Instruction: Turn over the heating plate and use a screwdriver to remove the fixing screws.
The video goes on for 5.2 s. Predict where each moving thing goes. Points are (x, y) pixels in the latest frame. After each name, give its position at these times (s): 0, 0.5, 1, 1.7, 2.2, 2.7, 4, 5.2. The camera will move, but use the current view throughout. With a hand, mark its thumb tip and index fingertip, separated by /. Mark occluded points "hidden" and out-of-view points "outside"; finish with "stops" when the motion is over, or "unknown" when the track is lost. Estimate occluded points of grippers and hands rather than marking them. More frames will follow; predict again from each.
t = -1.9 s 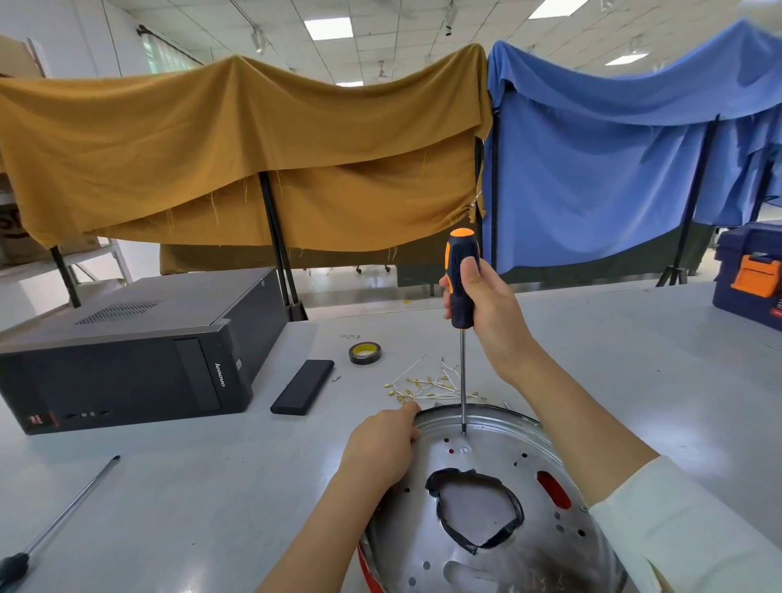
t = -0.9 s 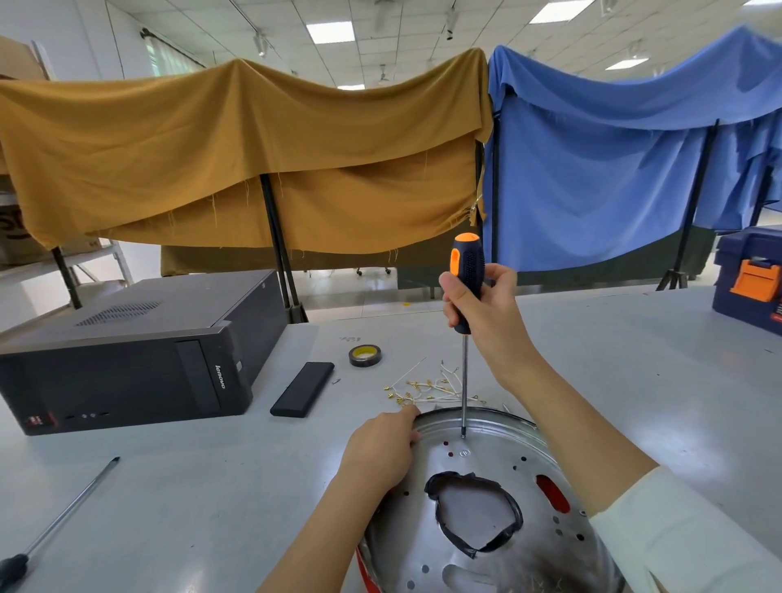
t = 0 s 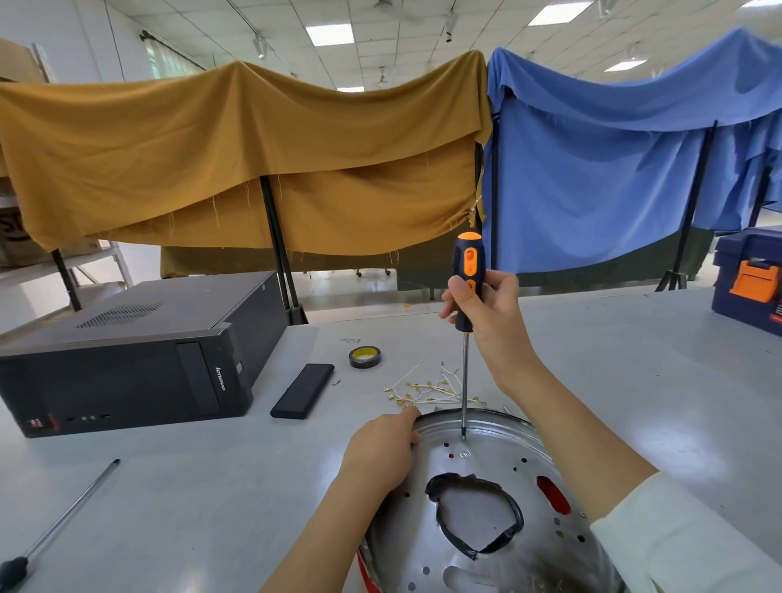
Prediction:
navy and orange screwdriver: (466, 329) (464, 328) (464, 327) (474, 308) (479, 310) (474, 348) (456, 428) (500, 415)
round metal heating plate with red base: (486, 525) (486, 525) (486, 525) (486, 525) (486, 525) (486, 525) (497, 546) (473, 549)
small metal screw: (464, 435) (464, 436) (463, 436) (459, 431) (440, 426) hidden hidden (363, 404)
left hand: (408, 426)/(414, 410) (406, 426)/(415, 412) (407, 426)/(413, 418) (458, 443)/(450, 390) (441, 428)/(442, 428) (364, 401)/(358, 393) (428, 402)/(431, 414) (434, 437)/(435, 409)
right hand: (452, 279)/(464, 274) (459, 276)/(452, 272) (468, 274)/(450, 270) (484, 246)/(464, 238) (464, 256)/(463, 250) (455, 355)/(447, 352) (458, 455)/(442, 436) (498, 453)/(484, 426)

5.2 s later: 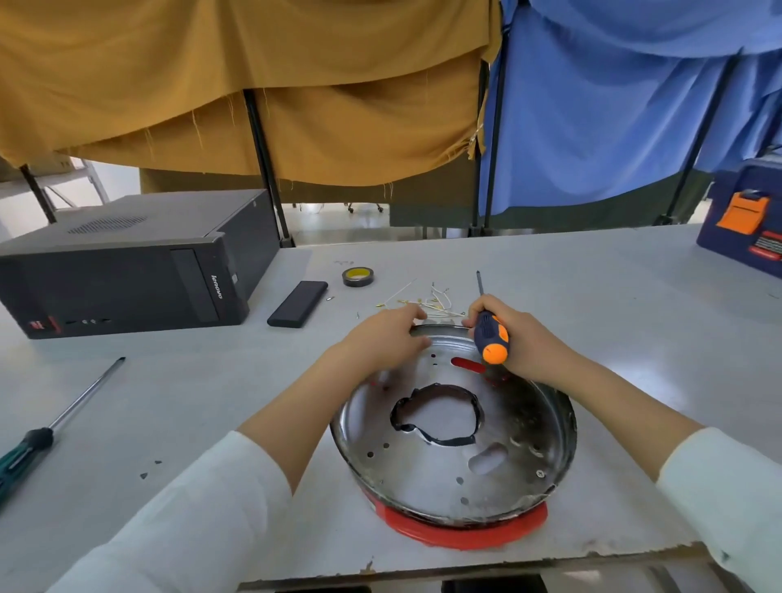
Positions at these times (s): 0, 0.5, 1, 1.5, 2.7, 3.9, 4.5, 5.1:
navy and orange screwdriver: (485, 317) (485, 319) (474, 277) (461, 230) (439, 249) (430, 241) stops
left hand: (422, 337)/(425, 315) (342, 365)/(348, 359) (431, 365)/(404, 340) (433, 365)/(412, 324) stops
right hand: (480, 351)/(469, 325) (484, 356)/(471, 330) (452, 306)/(457, 283) (433, 218)/(467, 242) (417, 239)/(442, 256) (395, 208)/(424, 214) (393, 201)/(408, 212) (395, 207)/(410, 204)

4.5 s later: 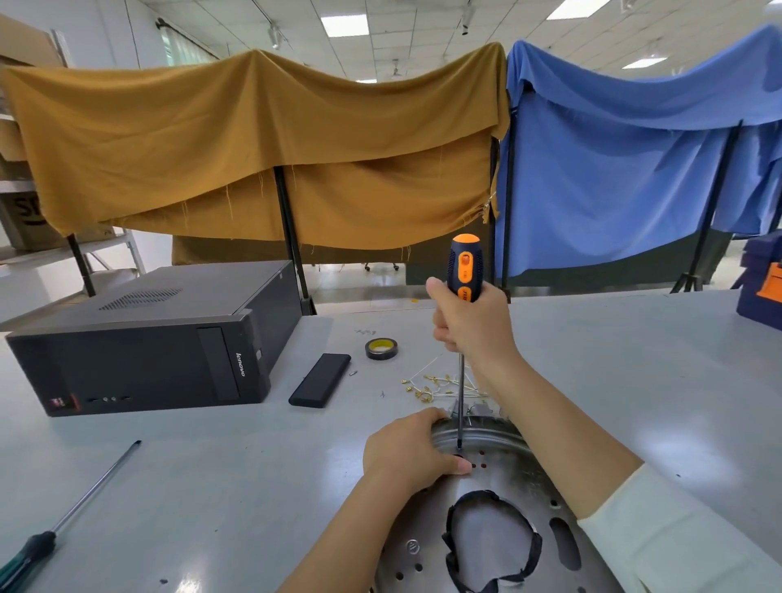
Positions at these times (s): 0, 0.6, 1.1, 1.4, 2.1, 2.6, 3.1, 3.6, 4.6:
right hand: (429, 289)/(445, 301) (431, 295)/(447, 294) (433, 286)/(452, 300) (431, 295)/(456, 309) (443, 275)/(460, 292) (449, 279)/(463, 293) (449, 283)/(458, 292) (443, 288)/(460, 294) (445, 286)/(460, 281)

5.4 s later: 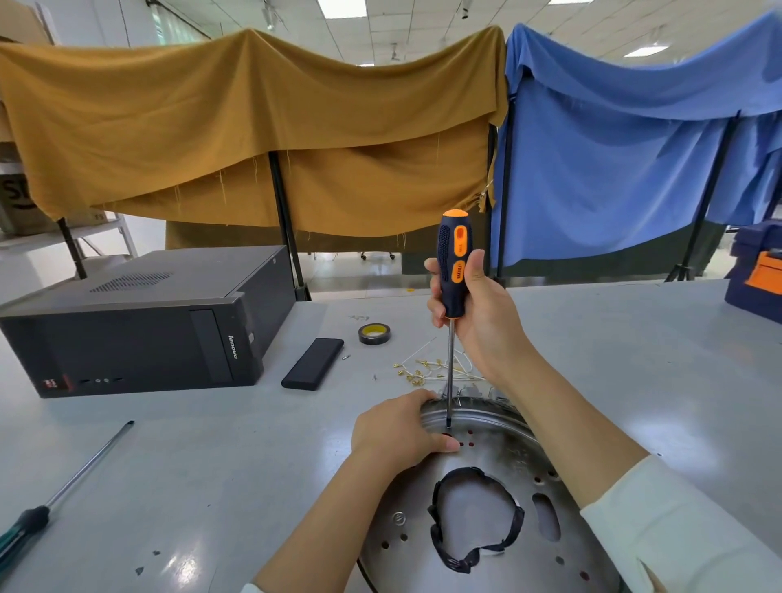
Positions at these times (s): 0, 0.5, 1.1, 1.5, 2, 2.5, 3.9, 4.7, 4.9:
navy and orange screwdriver: (453, 314) (454, 313) (448, 317) (453, 315) (450, 315) (445, 315) (454, 309) (463, 307) (466, 303)
right hand: (473, 251)/(426, 263) (474, 247)/(431, 262) (434, 263)/(433, 272) (439, 266)/(443, 268) (438, 269)/(437, 272) (441, 268)/(434, 272) (435, 283)/(438, 284) (469, 279)/(436, 276) (477, 272)/(440, 269)

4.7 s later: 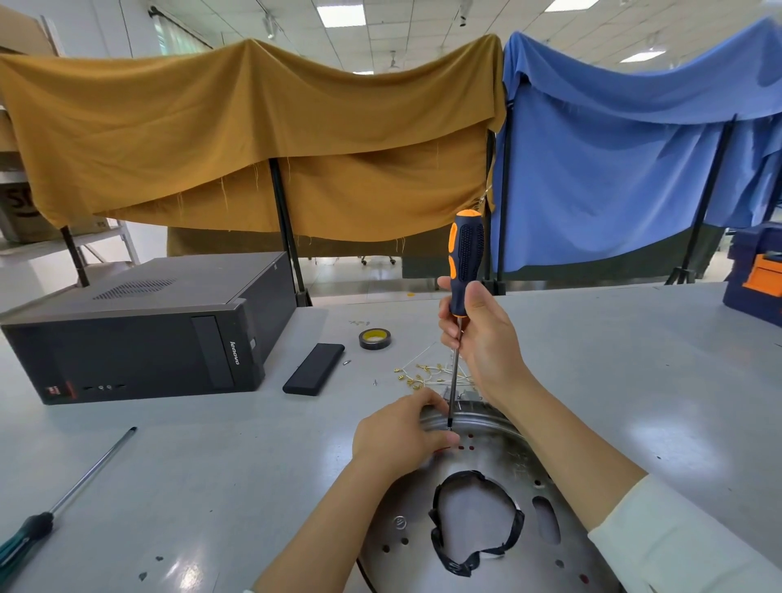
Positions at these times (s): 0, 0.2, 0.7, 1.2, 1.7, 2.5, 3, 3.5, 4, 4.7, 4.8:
navy and orange screwdriver: (461, 312) (464, 308) (479, 313) (521, 301) (470, 392) (464, 394) (469, 389) (512, 374) (530, 388) (513, 389) (501, 395)
round metal heating plate with red base: (487, 528) (487, 528) (487, 528) (487, 528) (487, 528) (487, 528) (487, 528) (491, 527) (491, 527) (468, 526) (470, 525)
small metal screw: (450, 429) (447, 425) (442, 423) hidden hidden (369, 384) stops
left hand: (461, 433)/(443, 409) (455, 427)/(446, 403) (450, 420)/(441, 426) (452, 416)/(445, 425) (409, 377)/(413, 372) (360, 377)/(365, 382) (390, 355)/(386, 351) (405, 423)/(428, 406) (410, 431)/(412, 391) (370, 432)/(373, 417) (382, 434)/(379, 410)
right hand: (467, 284)/(435, 282) (474, 278)/(438, 275) (449, 287)/(441, 300) (496, 305)/(491, 304) (463, 422)/(455, 402) (465, 422)/(456, 401) (451, 422)/(455, 397) (490, 404)/(494, 383) (525, 412)/(515, 395) (509, 418)/(494, 402) (499, 422)/(484, 407)

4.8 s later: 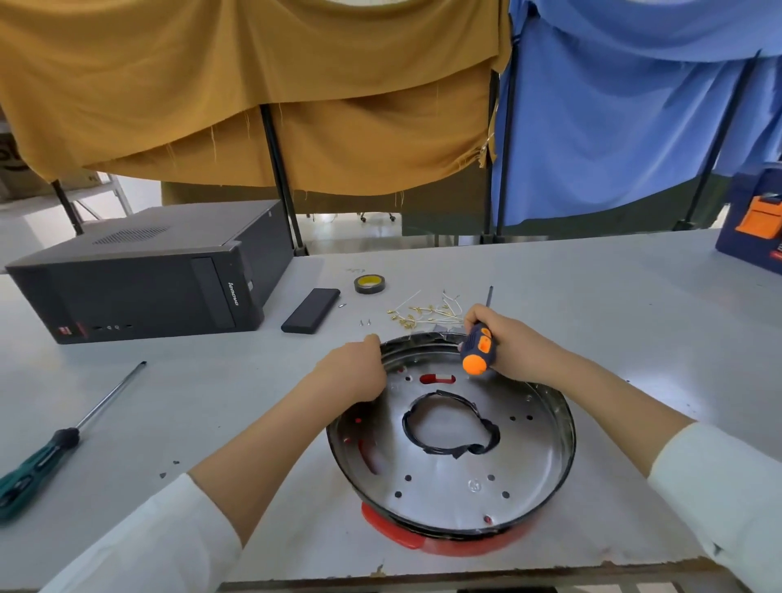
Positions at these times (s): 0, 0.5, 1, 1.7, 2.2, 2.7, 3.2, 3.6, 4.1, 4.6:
navy and orange screwdriver: (484, 325) (493, 225) (452, 254) (454, 260) (454, 264) (433, 268) (404, 266) (403, 251) (414, 251) (403, 248)
left hand: (373, 362)/(371, 343) (422, 365)/(411, 343) (423, 366)/(413, 339) (422, 364)/(413, 341) (423, 364)/(414, 341) (423, 364)/(415, 344) (422, 364)/(417, 337) (422, 364)/(413, 332) stops
right hand: (482, 351)/(467, 335) (466, 203)/(495, 238) (432, 246)/(459, 269) (432, 247)/(455, 273) (434, 253)/(458, 278) (413, 257)/(443, 282) (387, 260)/(418, 275) (387, 241)/(405, 265) (399, 241)/(414, 263) (385, 242)/(403, 258)

